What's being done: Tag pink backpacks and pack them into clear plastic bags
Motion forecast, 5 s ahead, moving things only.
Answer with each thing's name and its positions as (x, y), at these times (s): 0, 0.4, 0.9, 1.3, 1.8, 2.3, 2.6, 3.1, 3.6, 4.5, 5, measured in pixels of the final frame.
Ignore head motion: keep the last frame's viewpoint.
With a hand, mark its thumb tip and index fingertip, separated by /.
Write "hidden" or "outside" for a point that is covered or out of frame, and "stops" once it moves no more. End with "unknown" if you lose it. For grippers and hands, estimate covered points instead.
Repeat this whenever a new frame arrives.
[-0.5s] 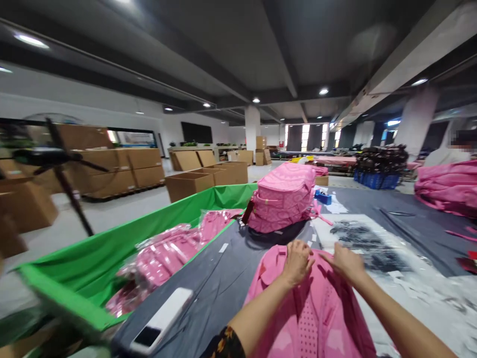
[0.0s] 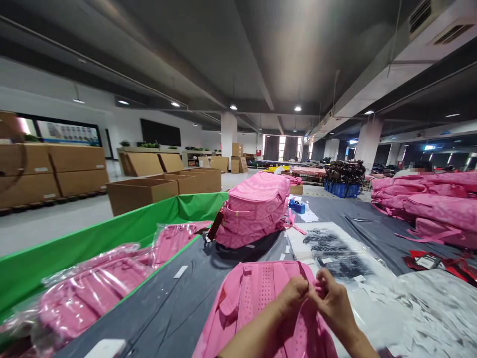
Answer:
pink backpack: (265, 313) (268, 320) (268, 347) outside (263, 327) outside outside (272, 326) (265, 315) (274, 339) (273, 347)
right hand: (309, 282)/(315, 285) (336, 304)/(341, 311) (314, 259)/(325, 260) (284, 274)/(293, 271) (284, 281)/(286, 268) (299, 323)/(296, 307) (289, 302)/(289, 293) (282, 292)/(281, 282) (280, 270)/(283, 267) (279, 294)/(273, 285) (266, 328)/(263, 315)

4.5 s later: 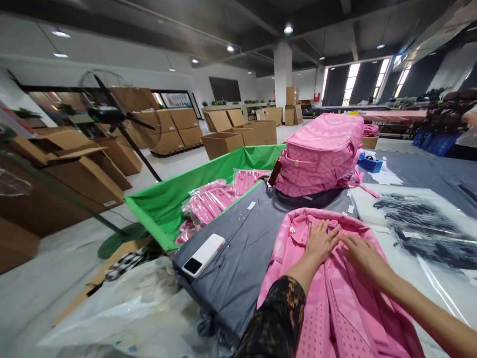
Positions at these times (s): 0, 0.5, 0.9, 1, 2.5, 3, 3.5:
pink backpack: (335, 286) (337, 297) (339, 294) (338, 295) (349, 352) stops
clear plastic bag: hidden hidden hidden hidden (441, 264) (455, 270) hidden
left hand: (340, 235)/(340, 224) outside/(341, 356) (339, 327)/(342, 308) (338, 331)/(345, 312) unknown
right hand: (342, 251)/(334, 240) (326, 274)/(322, 261) (330, 318)/(319, 302) unknown

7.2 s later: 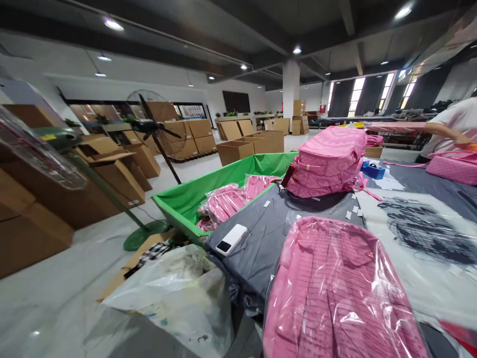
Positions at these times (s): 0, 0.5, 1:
pink backpack: (339, 296) (337, 263) (335, 238)
clear plastic bag: (339, 296) (337, 276) (335, 261)

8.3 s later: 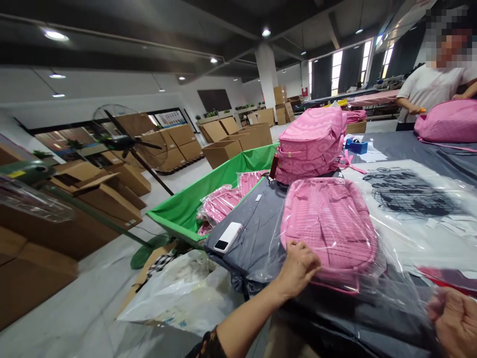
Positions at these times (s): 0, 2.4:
right hand: (444, 287)/(436, 291) (360, 301)/(380, 314)

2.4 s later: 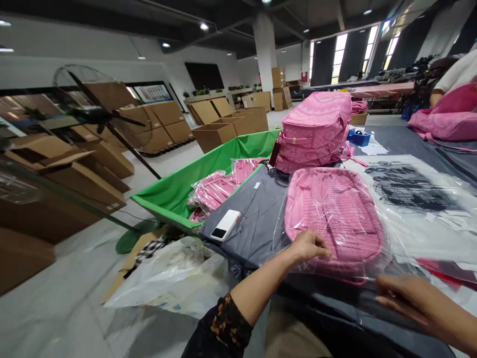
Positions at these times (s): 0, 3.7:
left hand: (330, 257)/(329, 254) (300, 238)/(298, 242)
right hand: (372, 293)/(389, 304) (313, 233)/(315, 229)

